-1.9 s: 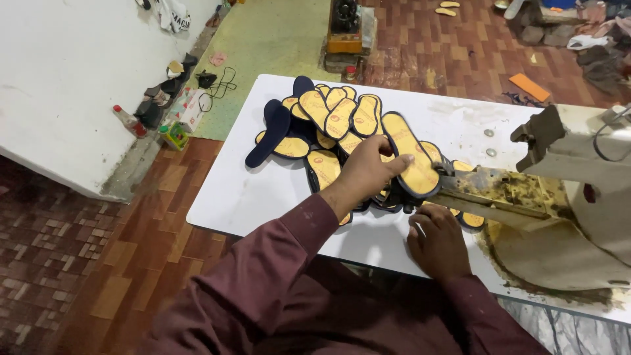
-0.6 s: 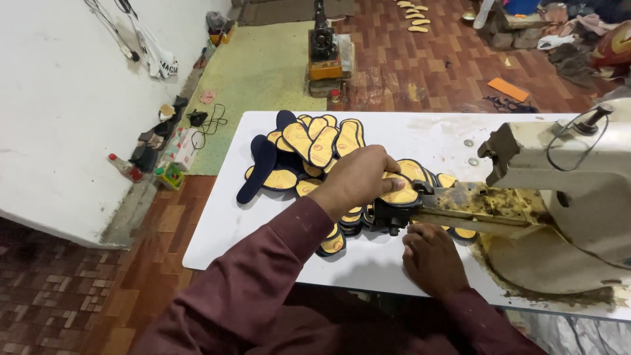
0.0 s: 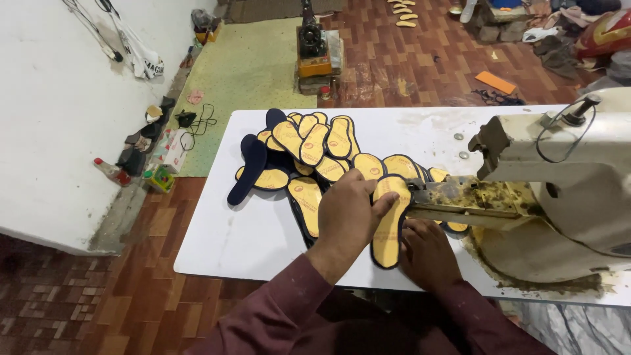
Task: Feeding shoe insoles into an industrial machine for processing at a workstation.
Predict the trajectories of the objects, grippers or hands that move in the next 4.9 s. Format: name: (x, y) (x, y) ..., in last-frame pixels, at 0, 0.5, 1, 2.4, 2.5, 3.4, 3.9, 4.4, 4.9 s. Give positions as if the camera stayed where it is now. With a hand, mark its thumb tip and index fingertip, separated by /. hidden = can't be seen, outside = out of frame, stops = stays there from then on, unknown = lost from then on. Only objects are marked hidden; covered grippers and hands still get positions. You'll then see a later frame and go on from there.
yellow insole with navy edge: (389, 220) (393, 180) (347, 137) stops
yellow insole with navy back: (307, 204) (307, 204) (311, 203) (345, 238) (363, 241) (379, 198) (395, 194) (394, 190) (389, 181)
left hand: (396, 194)/(370, 210) (386, 168)/(371, 185) (332, 216)/(291, 183) (346, 227)/(346, 200) (368, 235)/(373, 208) (375, 205)/(372, 190) (392, 196)/(379, 174) (393, 189)/(383, 178) (393, 179)/(373, 183)
right hand: (404, 246)/(404, 237) (402, 244)/(399, 235) (405, 247)/(401, 239) (390, 247)/(379, 233) (394, 235)/(366, 234) (430, 215)/(393, 227) (406, 237)/(415, 259) (400, 240)/(412, 257) (394, 236)/(405, 253)

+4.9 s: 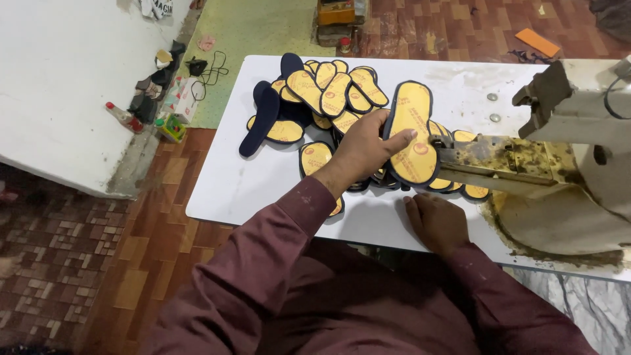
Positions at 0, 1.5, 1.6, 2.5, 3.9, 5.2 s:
yellow insole with navy back: (411, 134) (387, 136) (394, 142) (380, 149) (412, 130) (386, 139)
left hand: (416, 133)/(393, 138) (402, 135)/(337, 89) (407, 130)/(395, 102) (415, 140)/(410, 137) (414, 133)/(402, 139) (406, 134)/(362, 77)

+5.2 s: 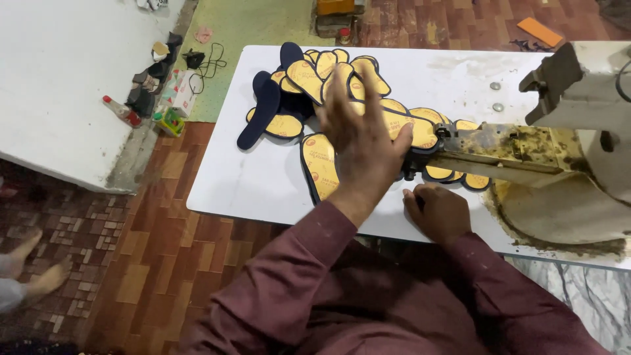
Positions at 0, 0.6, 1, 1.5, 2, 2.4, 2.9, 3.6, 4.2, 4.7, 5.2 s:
yellow insole with navy back: (387, 128) (384, 135) (403, 174) (426, 141) (393, 114) (408, 169) (414, 177) (411, 183) (352, 77) (358, 83) (358, 83)
yellow and navy insole marked 95: (320, 166) (320, 166) (320, 166) (320, 166) (320, 166) (320, 166) (320, 166) (320, 166) (320, 166) (307, 153) (349, 150)
left hand: (408, 122)/(363, 64) (420, 126)/(412, 131) (426, 136)/(400, 147) (421, 138)/(397, 142) (381, 126)/(367, 138) (415, 198)/(401, 173) (429, 140)/(423, 123) (422, 142)/(402, 148) (346, 30)/(318, 26) (331, 178)/(297, 134) (387, 211)/(322, 129)
right hand: (406, 193)/(416, 205) (405, 190)/(418, 207) (410, 200)/(421, 207) (404, 193)/(425, 207) (431, 201)/(426, 211) (422, 161)/(416, 131) (446, 162)/(462, 128) (439, 152)/(436, 138) (395, 211)/(374, 216) (370, 224)/(357, 226) (389, 180)/(376, 179)

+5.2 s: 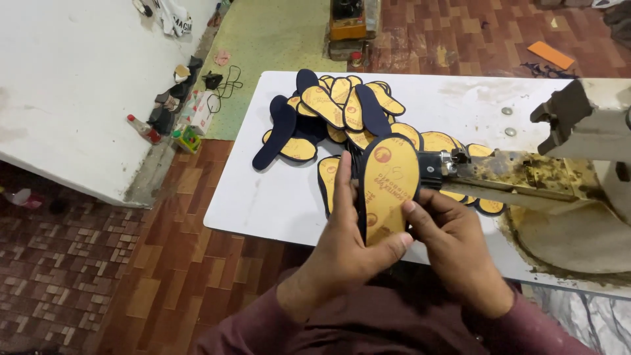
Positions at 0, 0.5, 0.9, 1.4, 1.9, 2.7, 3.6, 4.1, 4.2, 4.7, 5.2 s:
yellow and navy insole marked 95: (388, 197) (419, 207) (442, 199) (447, 155) (477, 161) (459, 136) (425, 131) (405, 153) (415, 153) (429, 149) (442, 187)
left hand: (405, 237)/(342, 156) (415, 203)/(420, 182) (424, 216)/(413, 179) (413, 166)/(399, 149) (422, 152)/(399, 141) (434, 147)/(410, 158) (418, 137)/(395, 148) (419, 153)/(330, 129) (420, 151)/(329, 120) (428, 154)/(431, 152) (436, 176)/(412, 170)
right hand: (406, 205)/(393, 204) (443, 218)/(408, 210) (436, 204)/(445, 235) (443, 228)/(433, 238) (435, 220)/(436, 229) (427, 221)/(433, 228) (427, 217)/(434, 228) (428, 217)/(435, 230) (428, 219)/(434, 228) (428, 218)/(434, 228) (428, 226)/(437, 229)

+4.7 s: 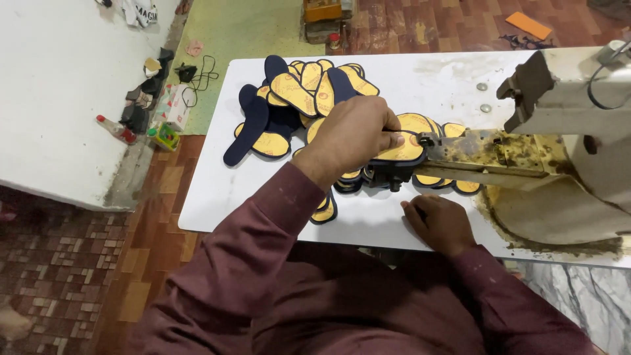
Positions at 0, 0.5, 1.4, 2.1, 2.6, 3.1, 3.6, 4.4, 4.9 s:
yellow and navy insole marked 95: (370, 144) (389, 187) (392, 128) (367, 138) (371, 143) (381, 162) (408, 171) (350, 155) (380, 115)
left hand: (396, 140)/(400, 138) (404, 163)/(381, 158) (389, 134)/(374, 135) (378, 142)/(288, 131) (400, 135)/(399, 123) (407, 144)/(383, 135) (399, 155)/(373, 139) (303, 118)/(351, 107) (370, 146)/(377, 160)
right hand: (405, 204)/(412, 213) (406, 211)/(416, 214) (400, 205)/(409, 212) (401, 205)/(410, 211) (401, 202)/(411, 212) (399, 204)/(410, 210) (401, 214)/(416, 212) (375, 196)/(368, 188) (424, 157)/(401, 164)

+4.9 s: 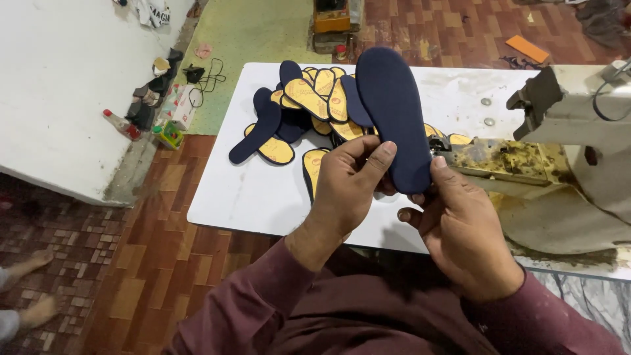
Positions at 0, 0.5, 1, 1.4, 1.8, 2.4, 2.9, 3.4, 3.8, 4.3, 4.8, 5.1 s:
yellow and navy insole marked 95: (396, 119) (333, 64) (312, 85) stops
small yellow insole with navy edge: (314, 172) (314, 172) (326, 186) (344, 208) (381, 182) (405, 194) (425, 148) (430, 136) (430, 131) (423, 124) (401, 103) (383, 120)
left hand: (391, 145)/(397, 159) (323, 76)/(301, 66) (320, 185)/(299, 161) (348, 206)/(354, 206) (384, 187)/(384, 172) (390, 206)/(396, 185) (407, 150)/(397, 137) (409, 154)/(398, 140) (410, 152)/(397, 135) (414, 144)/(405, 134) (402, 126)/(384, 139) (411, 143)/(389, 153)
right hand: (440, 159)/(418, 164) (422, 176)/(395, 175) (359, 233)/(351, 231) (355, 203)/(345, 198) (416, 165)/(382, 174) (396, 195)/(386, 207) (393, 199)/(410, 193) (399, 199)/(413, 199) (398, 197)/(410, 194) (399, 193)/(410, 191) (402, 202)/(412, 210) (402, 203)/(415, 208)

